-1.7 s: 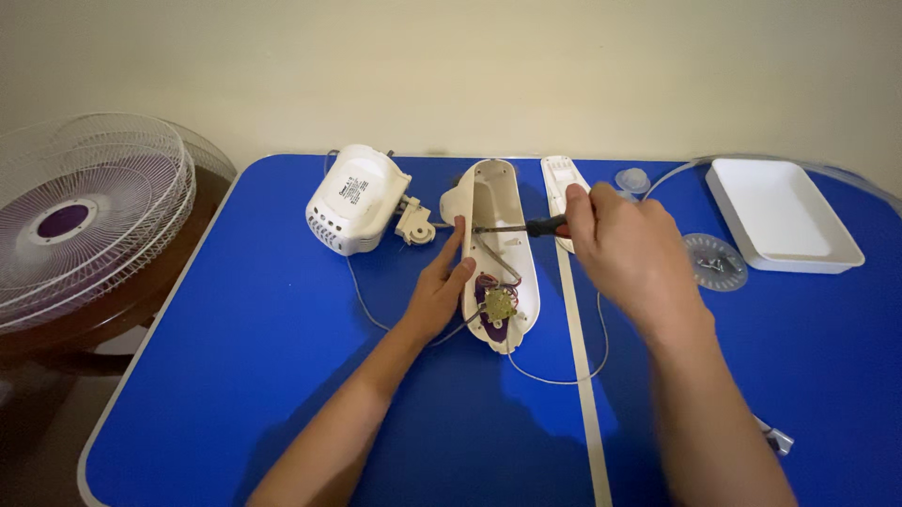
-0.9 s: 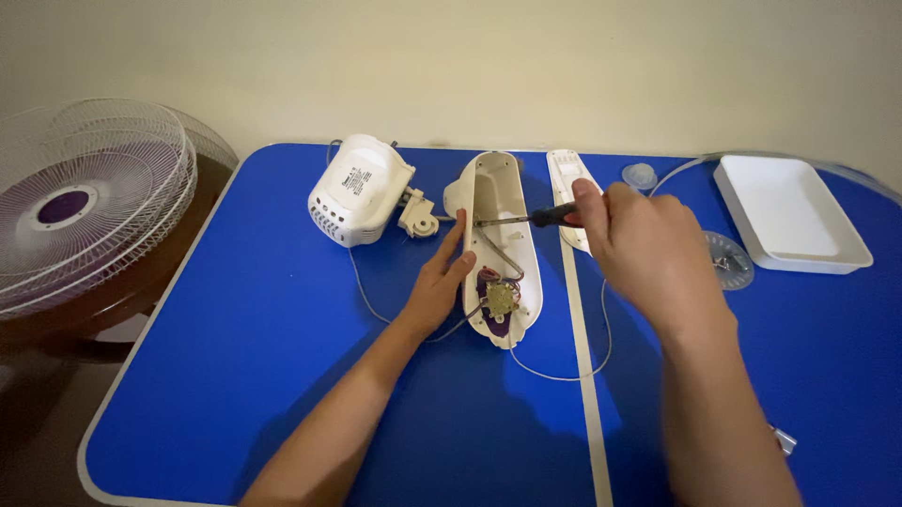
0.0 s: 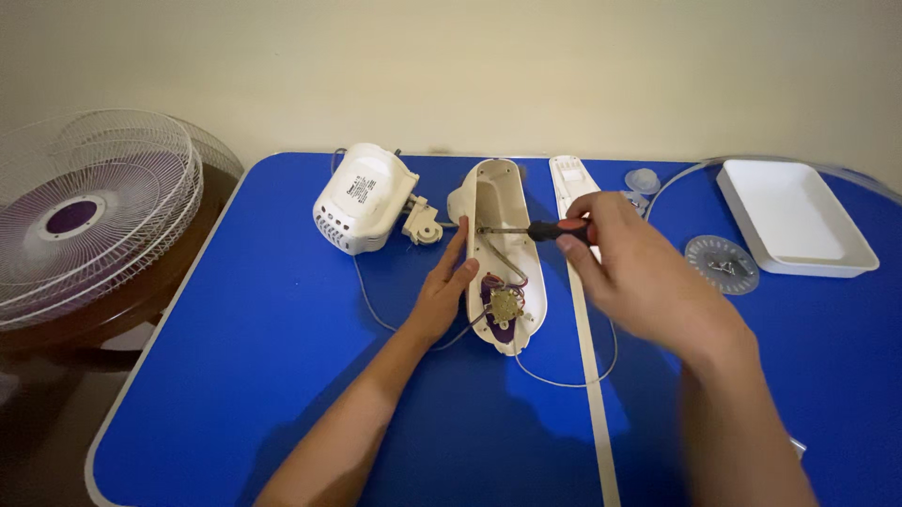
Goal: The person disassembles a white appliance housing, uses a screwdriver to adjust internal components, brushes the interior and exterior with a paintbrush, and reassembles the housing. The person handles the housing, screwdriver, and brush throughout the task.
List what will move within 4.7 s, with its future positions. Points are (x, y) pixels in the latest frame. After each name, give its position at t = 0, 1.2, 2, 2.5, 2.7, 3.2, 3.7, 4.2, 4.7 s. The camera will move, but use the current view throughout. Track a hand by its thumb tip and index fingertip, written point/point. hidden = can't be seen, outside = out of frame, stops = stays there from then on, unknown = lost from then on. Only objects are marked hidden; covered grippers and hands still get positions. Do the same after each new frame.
white fan base housing with switch: (500, 253) (503, 253) (488, 253) (483, 254) (480, 253) (492, 250) (506, 244) (481, 246) (479, 254)
red and black screwdriver: (543, 231) hidden (603, 169) (540, 202) (535, 210) (553, 221) (492, 213) stops
left hand: (474, 262)/(463, 220) (476, 261)/(466, 219) (456, 269)/(443, 223) (450, 262)/(437, 220) (445, 261)/(436, 219) (458, 260)/(449, 220) (479, 255)/(465, 215) (454, 245)/(451, 217) (442, 250)/(442, 221)
right hand: (559, 237)/(579, 217) (557, 215)/(582, 223) (684, 152)/(667, 152) (590, 198)/(591, 187) (573, 214)/(572, 201) (543, 254)/(547, 234) (608, 232)/(623, 230) (531, 239)/(548, 249) (525, 220)/(541, 227)

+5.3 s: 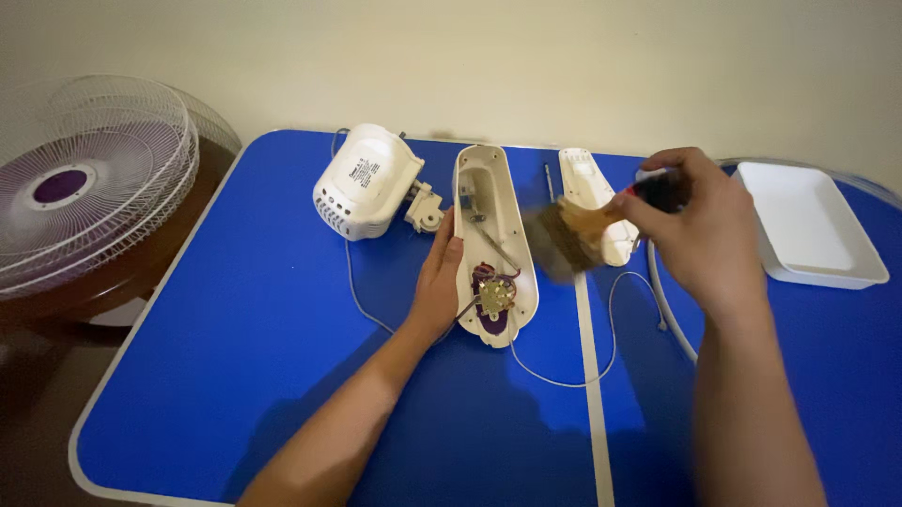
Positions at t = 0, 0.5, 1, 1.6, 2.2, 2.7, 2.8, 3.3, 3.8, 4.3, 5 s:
white fan base housing with switch: (493, 244) (498, 243) (497, 230) (498, 236) (497, 233) (505, 244) (502, 242) (510, 259) (507, 255) (506, 242) (500, 220)
wooden-handled paintbrush: (599, 221) (645, 225) (576, 276) (575, 285) (583, 254) (556, 237) (546, 241) (547, 200) (533, 207) (519, 190) (593, 282)
left hand: (456, 237)/(453, 208) (464, 234)/(461, 206) (469, 230)/(461, 202) (469, 232)/(461, 201) (470, 233)/(463, 202) (469, 233)/(464, 202) (469, 232)/(464, 200) (465, 233)/(465, 201) (468, 231)/(462, 202) stops
right hand: (622, 203)/(644, 178) (649, 199)/(654, 213) (565, 262)/(582, 284) (560, 265)/(579, 269) (570, 235)/(582, 243) (547, 224)/(549, 214) (540, 236)/(543, 235) (559, 188)/(556, 199) (531, 192)/(533, 197) (503, 176)/(519, 176) (584, 262)/(586, 267)

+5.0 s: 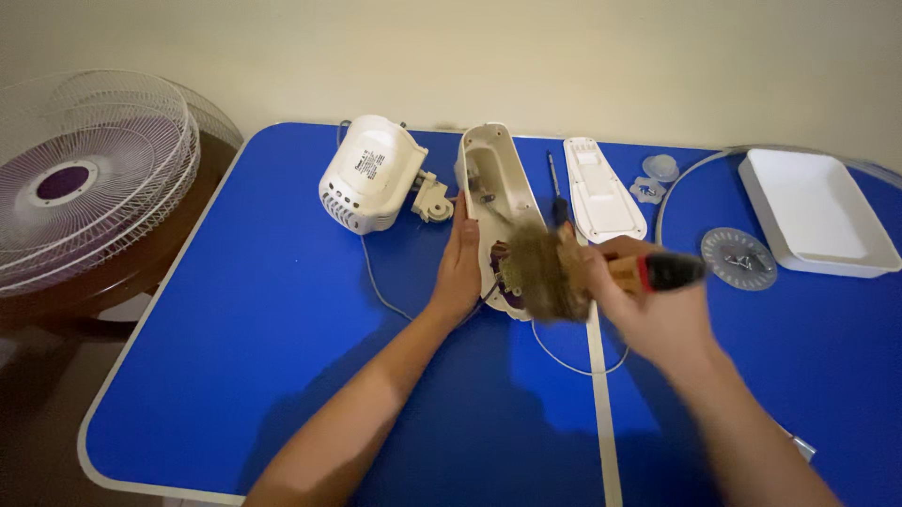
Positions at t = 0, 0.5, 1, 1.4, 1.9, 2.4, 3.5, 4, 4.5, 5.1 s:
white fan base housing with switch: (499, 214) (506, 201) (517, 212) (536, 205) (545, 210) (547, 197) (506, 274) stops
wooden-handled paintbrush: (592, 273) (561, 292) (737, 241) (675, 265) (666, 273) (666, 273) (666, 195) (656, 201) (647, 225) (667, 228)
white plastic cover plate: (602, 193) (602, 193) (602, 193) (602, 193) (611, 208) (613, 201) (517, 129) (524, 140) (501, 131) (514, 108)
left hand: (470, 221)/(464, 192) (473, 211)/(466, 188) (493, 192)/(482, 178) (522, 186)/(490, 175) (554, 192)/(508, 179) (565, 204)/(534, 175) (466, 126)/(551, 123) (480, 126)/(568, 129) (437, 121)/(530, 113) (470, 112)/(563, 124)
right hand: (583, 254)/(585, 259) (558, 289)/(557, 297) (725, 197)/(711, 195) (643, 224)/(663, 224) (621, 240)/(638, 229) (613, 229)/(644, 225) (706, 139)/(694, 176) (621, 187)/(633, 153) (627, 199)/(628, 169) (624, 214)/(617, 191)

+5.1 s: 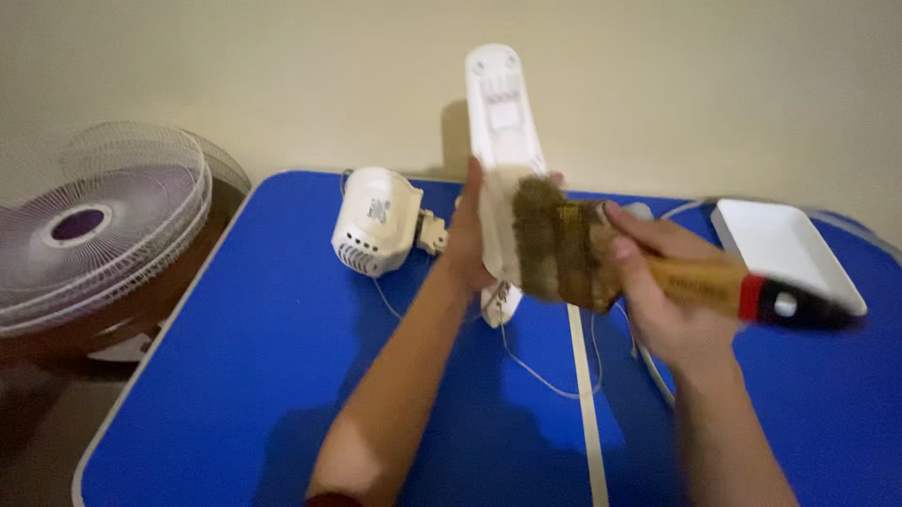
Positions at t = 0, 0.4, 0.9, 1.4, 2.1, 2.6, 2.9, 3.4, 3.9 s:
wooden-handled paintbrush: (648, 272) (652, 302) (597, 307) (663, 288) (685, 295) (709, 278) (658, 288) (740, 283) (732, 269)
white plastic cover plate: (509, 166) (546, 168) (503, 172) (491, 178) (522, 198) (544, 207) (550, 207) (542, 218) (554, 235)
left hand: (469, 164)/(553, 175) (507, 179)/(584, 201) (458, 168)/(537, 165) (436, 170)/(540, 167) (468, 185)/(561, 182) (508, 203)/(569, 211) (514, 200)/(586, 227) (505, 203)/(567, 208) (519, 212)/(575, 218)
right hand: (609, 259)/(603, 237) (620, 260)/(614, 233) (565, 294)/(555, 274) (619, 279)/(608, 260) (647, 273)/(649, 248) (651, 249)/(647, 225) (617, 274)/(611, 255) (683, 230)/(693, 201) (688, 238)/(689, 210)

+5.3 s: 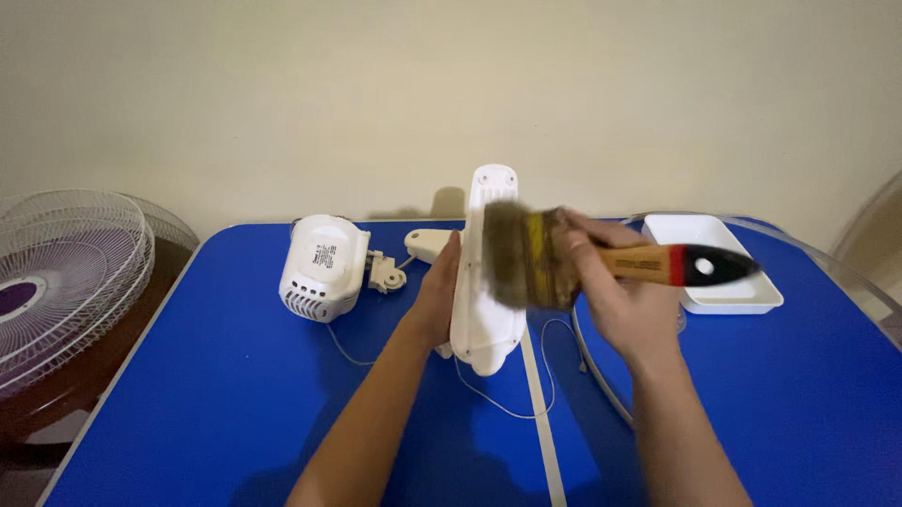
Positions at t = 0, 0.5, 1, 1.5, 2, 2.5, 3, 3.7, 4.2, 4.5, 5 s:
wooden-handled paintbrush: (609, 262) (577, 261) (570, 266) (560, 271) (566, 270) (586, 263) (622, 255) (570, 284) (619, 241) (607, 257) (603, 289)
white plastic cover plate: (483, 270) (470, 281) (464, 273) (460, 275) (473, 296) (471, 290) (477, 284) (459, 265) (448, 252) (456, 258) (477, 272)
left hand: (455, 235)/(501, 232) (439, 225)/(484, 229) (440, 219)/(483, 228) (437, 225)/(490, 237) (454, 230)/(500, 242) (462, 230)/(508, 247) (461, 229)/(511, 246) (413, 208)/(485, 211) (386, 206)/(453, 196) (394, 206)/(462, 200) (435, 216)/(496, 226)
right hand: (570, 241)/(562, 221) (561, 236)/(558, 212) (561, 241)/(558, 221) (543, 250)/(535, 233) (555, 240)/(551, 217) (575, 231)/(571, 214) (602, 221)/(597, 207) (542, 264)/(540, 247) (595, 234)/(604, 233) (589, 240)/(598, 243) (644, 289)/(650, 296)

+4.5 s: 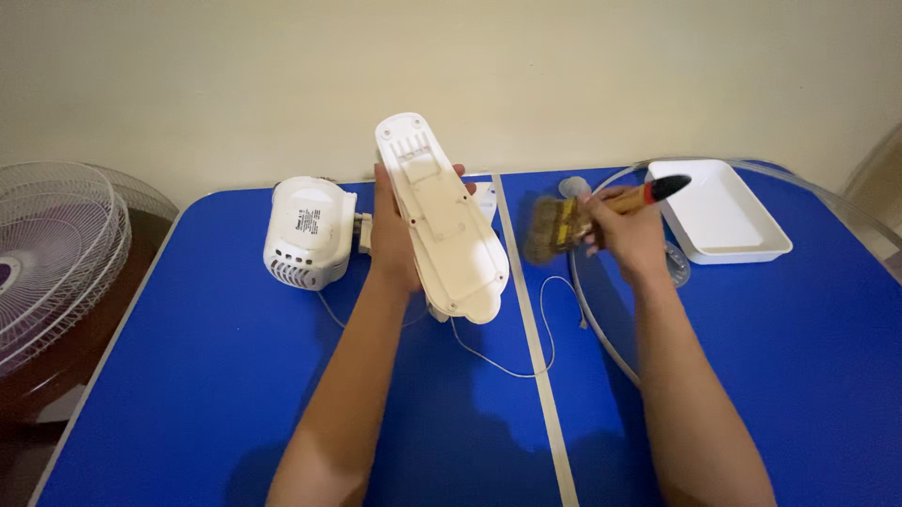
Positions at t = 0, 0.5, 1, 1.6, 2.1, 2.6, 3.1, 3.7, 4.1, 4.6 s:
white fan base housing with switch: (483, 201) (483, 201) (483, 201) (483, 201) (483, 201) (448, 236) (422, 215) (392, 220) (392, 220) (417, 227)
wooden-handled paintbrush: (603, 211) (599, 246) (600, 272) (631, 301) stops
white plastic cover plate: (443, 220) (466, 233) (470, 236) (491, 242) (540, 172) (537, 192) (504, 206) (497, 262) stops
left hand: (374, 165)/(448, 157) (419, 174)/(485, 184) (434, 178)/(489, 189) (451, 184)/(480, 194) (463, 225)/(413, 194) (461, 241)/(454, 221) (406, 258)/(426, 212) (382, 228)/(417, 222) (380, 225)/(419, 218) (414, 231)/(422, 225)
right hand: (584, 195)/(595, 199) (642, 246)/(647, 253) (614, 295)/(634, 286) (522, 226)/(500, 251) (556, 190)/(539, 177) (546, 193)/(541, 170) (520, 232)/(519, 222) (477, 276)/(469, 247) (458, 312)/(457, 321) (459, 247)/(452, 240)

